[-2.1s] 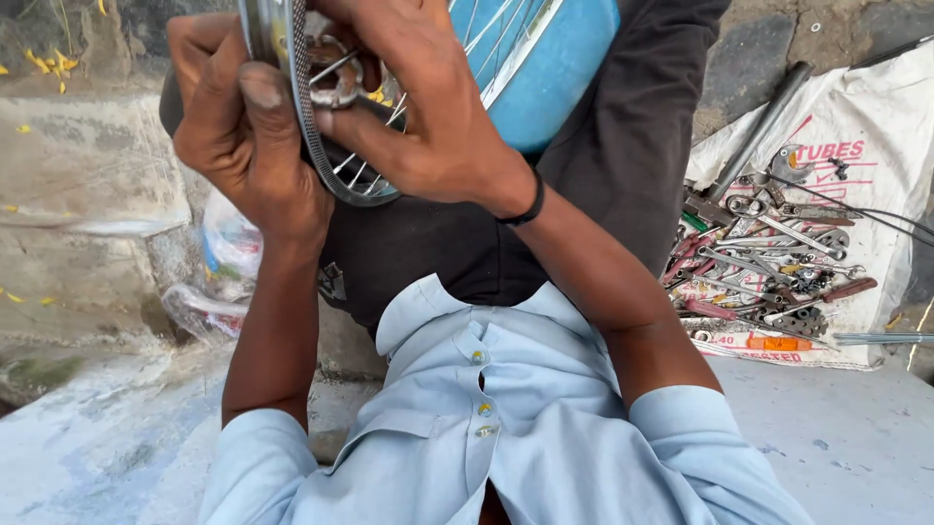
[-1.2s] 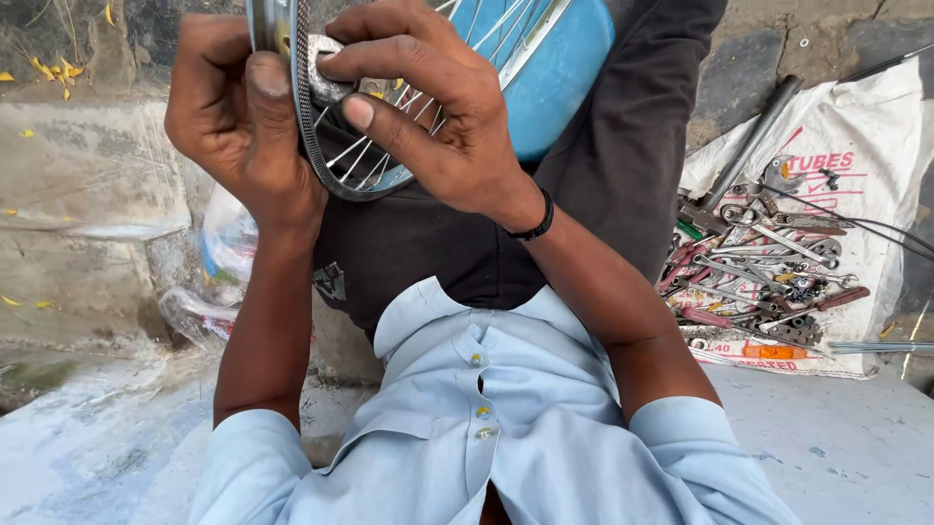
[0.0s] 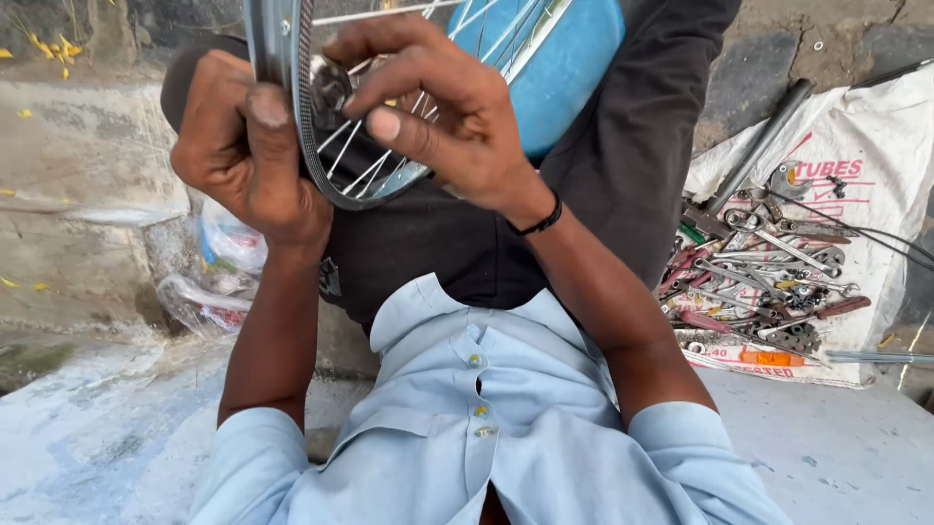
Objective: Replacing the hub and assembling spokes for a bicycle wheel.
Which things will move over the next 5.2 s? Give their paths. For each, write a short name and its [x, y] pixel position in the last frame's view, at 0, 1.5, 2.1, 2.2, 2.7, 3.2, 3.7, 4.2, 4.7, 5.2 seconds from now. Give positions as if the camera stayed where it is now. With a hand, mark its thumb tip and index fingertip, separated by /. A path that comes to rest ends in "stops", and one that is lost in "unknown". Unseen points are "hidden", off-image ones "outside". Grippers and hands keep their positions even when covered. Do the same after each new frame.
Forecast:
spoked metal bicycle wheel: [401, 80] [412, 41] [387, 71] [409, 40] [415, 49] [424, 50] [445, 26] [414, 50] [408, 28] [419, 35]
round metal spoke wrench: [328, 88] [323, 108] [418, 60] [386, 80] [349, 124] [359, 126] [376, 119] [405, 54] [321, 98] [323, 86]
left hand: [273, 89]/[290, 121] [265, 96]/[299, 115] [270, 81]/[291, 125] [282, 107]/[302, 136] [302, 121]/[319, 144] [309, 126]/[322, 141] [313, 118]/[315, 118] [291, 59]/[303, 99] [269, 109]/[296, 130] [264, 104]/[262, 102]
right hand: [352, 87]/[323, 9] [334, 143]/[315, 71] [409, 102]/[429, 46] [384, 138]/[379, 77] [367, 134]/[352, 44] [367, 158]/[354, 60] [372, 132]/[365, 47] [404, 102]/[417, 64] [343, 112]/[312, 25] [329, 96]/[322, 21]

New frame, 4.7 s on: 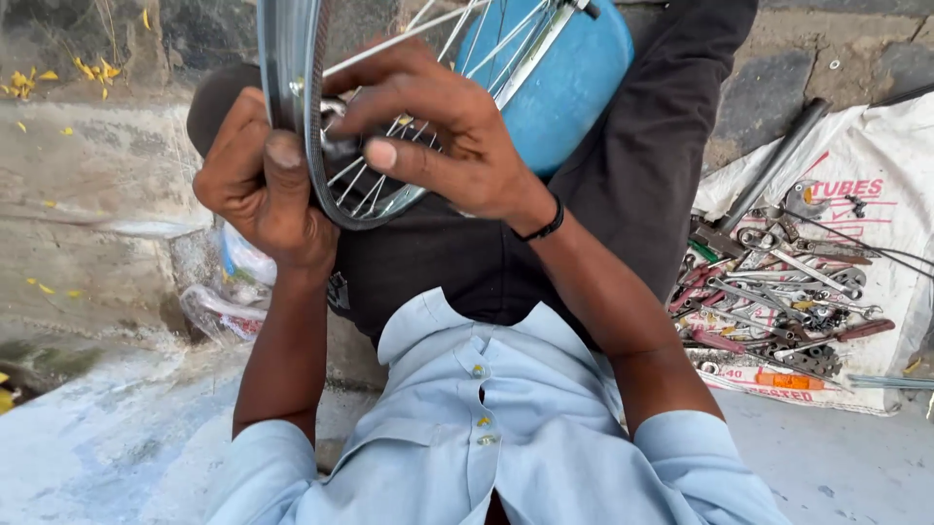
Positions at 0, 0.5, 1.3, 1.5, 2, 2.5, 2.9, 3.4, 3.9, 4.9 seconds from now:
spoked metal bicycle wheel: [416, 66] [427, 71] [425, 88] [433, 69] [428, 96] [432, 79] [410, 91] [410, 90] [400, 90] [392, 109]
round metal spoke wrench: [337, 128] [339, 117] [335, 101] [338, 113] [359, 105] [370, 126] [349, 121] [339, 112] [333, 111] [322, 113]
left hand: [290, 139]/[314, 157] [286, 134]/[284, 131] [264, 116]/[288, 111] [273, 115]/[292, 105] [290, 96]/[291, 76] [323, 139]/[352, 147] [305, 136]/[307, 123] [283, 117]/[300, 116] [268, 115]/[297, 144] [276, 135]/[319, 141]
right hand: [356, 140]/[330, 65] [345, 126]/[340, 60] [353, 128]/[362, 101] [339, 137]/[320, 64] [345, 132]/[343, 74] [383, 158]/[375, 76] [395, 131]/[372, 70] [353, 134]/[336, 54] [356, 120]/[342, 71] [359, 148]/[333, 103]

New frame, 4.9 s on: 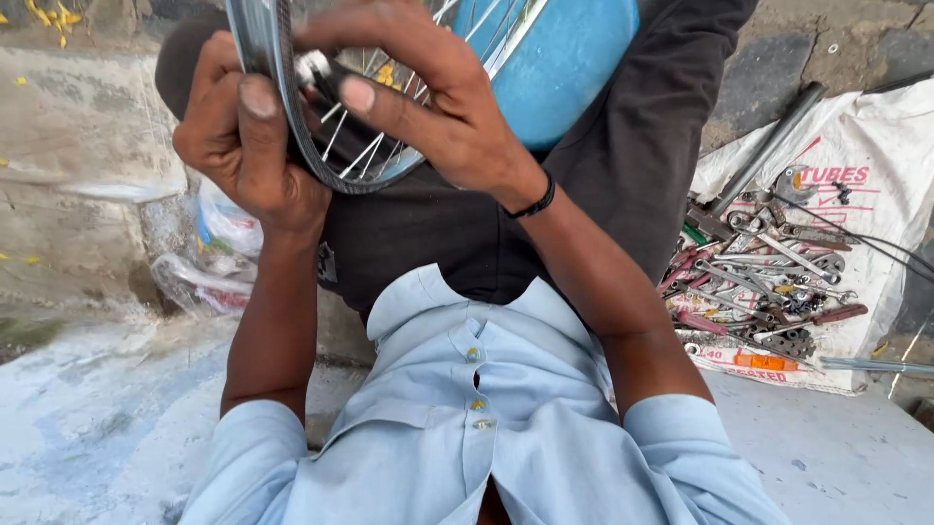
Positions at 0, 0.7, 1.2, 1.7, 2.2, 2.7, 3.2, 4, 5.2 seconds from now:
spoked metal bicycle wheel: [391, 73] [401, 65] [394, 61] [395, 77] [378, 64] [399, 60] [416, 45] [408, 28] [436, 16]
round metal spoke wrench: [314, 71] [320, 79] [307, 78] [316, 70] [294, 38] [303, 67] [396, 80] [335, 121] [350, 95]
left hand: [261, 95]/[308, 104] [243, 75]/[258, 113] [237, 69]/[254, 107] [246, 78]/[260, 107] [231, 63]/[254, 81] [246, 73]/[268, 49] [260, 68]/[318, 90] [270, 108]/[276, 78] [291, 97]/[305, 85]
right hand: [355, 115]/[326, 61] [321, 113]/[291, 16] [327, 117]/[300, 22] [312, 91]/[307, 13] [336, 88]/[305, 17] [328, 87]/outside [388, 131]/[402, 91] [342, 143]/[323, 41] [357, 144]/[351, 43]

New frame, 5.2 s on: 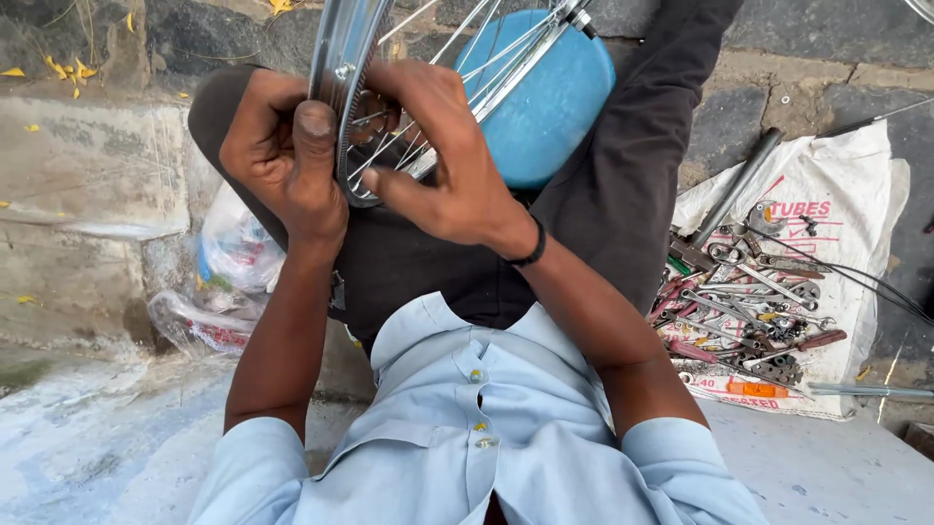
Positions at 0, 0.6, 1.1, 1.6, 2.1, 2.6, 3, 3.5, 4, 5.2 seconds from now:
spoked metal bicycle wheel: [445, 55] [427, 64] [463, 65] [446, 68] [430, 65] [430, 79] [431, 82] [429, 79] [429, 77] [395, 104]
round metal spoke wrench: [368, 120] [370, 96] [363, 131] [349, 101] [330, 106] [354, 93] [361, 122] [355, 116] [348, 92] [331, 109]
left hand: [317, 120]/[326, 112] [304, 127]/[314, 146] [307, 128]/[327, 151] [298, 106]/[317, 146] [278, 107]/[290, 106] [281, 56]/[305, 68] [311, 128]/[333, 146] [308, 106]/[329, 136] [298, 96]/[304, 79] [288, 116]/[323, 126]
right hand: [371, 163]/[371, 76] [377, 132]/[394, 73] [348, 135]/[342, 73] [349, 122]/[340, 43] [338, 133]/[323, 34] [359, 127]/[359, 73] [385, 128]/[379, 57] [376, 125]/[381, 68] [354, 126]/[354, 44] [362, 135]/[344, 65]

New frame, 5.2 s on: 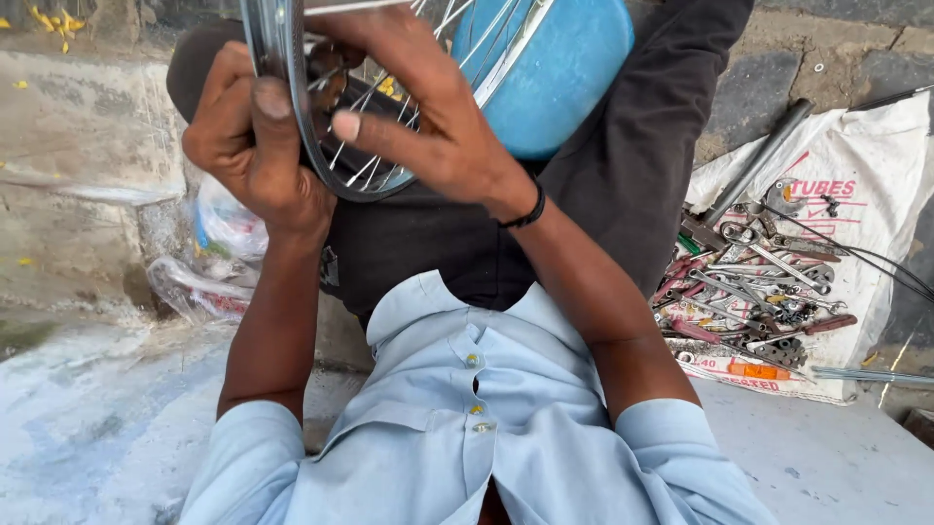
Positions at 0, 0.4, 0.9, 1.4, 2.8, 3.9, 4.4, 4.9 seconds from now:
spoked metal bicycle wheel: [394, 73] [446, 23] [431, 54] [424, 56] [413, 80] [404, 85] [409, 79] [411, 71]
round metal spoke wrench: [324, 76] [337, 74] [335, 61] [335, 52] [370, 90] [360, 93] [351, 92] [347, 80]
left hand: [276, 83]/[317, 94] [277, 54]/[334, 83] [278, 55]/[321, 96] [283, 42]/[328, 81] [310, 93]/[339, 115] [295, 91]/[319, 105] [285, 89]/[305, 82] [292, 82]/[311, 74]
right hand: [358, 106]/[338, 26] [349, 98]/outside [340, 89]/[341, 13] [343, 97]/outside [368, 114]/[369, 78] [348, 114]/[359, 84] [360, 98]/[376, 42] [352, 124]/[351, 42]

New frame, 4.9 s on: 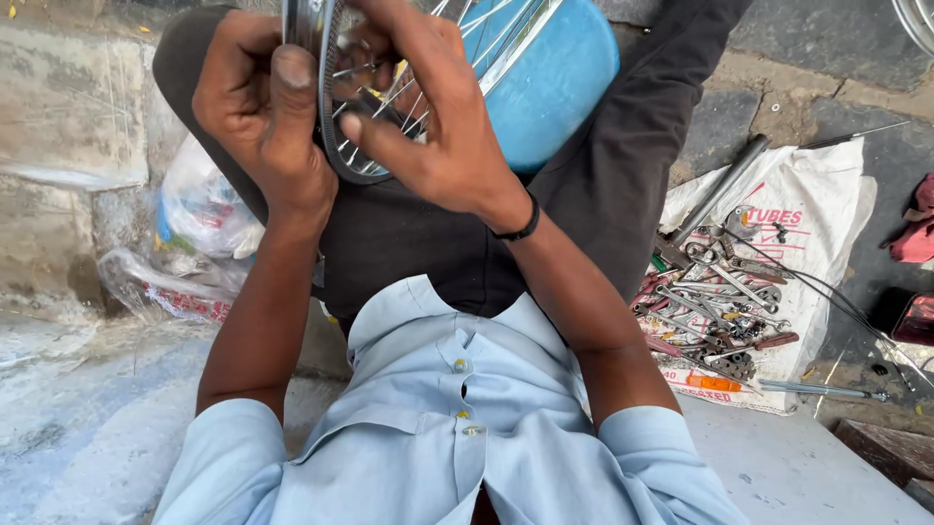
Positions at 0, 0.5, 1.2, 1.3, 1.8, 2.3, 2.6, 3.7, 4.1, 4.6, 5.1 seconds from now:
spoked metal bicycle wheel: [416, 66] [402, 82] [434, 57] [428, 62] [427, 66] [433, 60] [434, 53] [426, 72] [413, 58] [424, 75] [423, 79]
round metal spoke wrench: [352, 70] [370, 32] [339, 61] [336, 44] [339, 53] [339, 46] [342, 40] [457, 59] [347, 84] [375, 66] [378, 58]
left hand: [296, 67]/[311, 60] [296, 85]/[321, 94] [276, 56]/[264, 66] [271, 45]/[265, 54] [270, 40]/[279, 41] [275, 40]/[284, 22] [279, 39]/[286, 15] [335, 55]/[336, 88] [292, 87]/[321, 100] [307, 65]/[319, 36] [304, 62]/[314, 39]
right hand: [354, 115]/[359, 31] [370, 85]/[375, 24] [337, 81]/[334, 28] [336, 73]/[335, 7] [341, 62]/[340, 9] [355, 44]/outside [360, 61]/[354, 5] [413, 74]/[450, 28] [363, 103]/[356, 38] [382, 86]/[379, 23] [373, 86]/[388, 50]

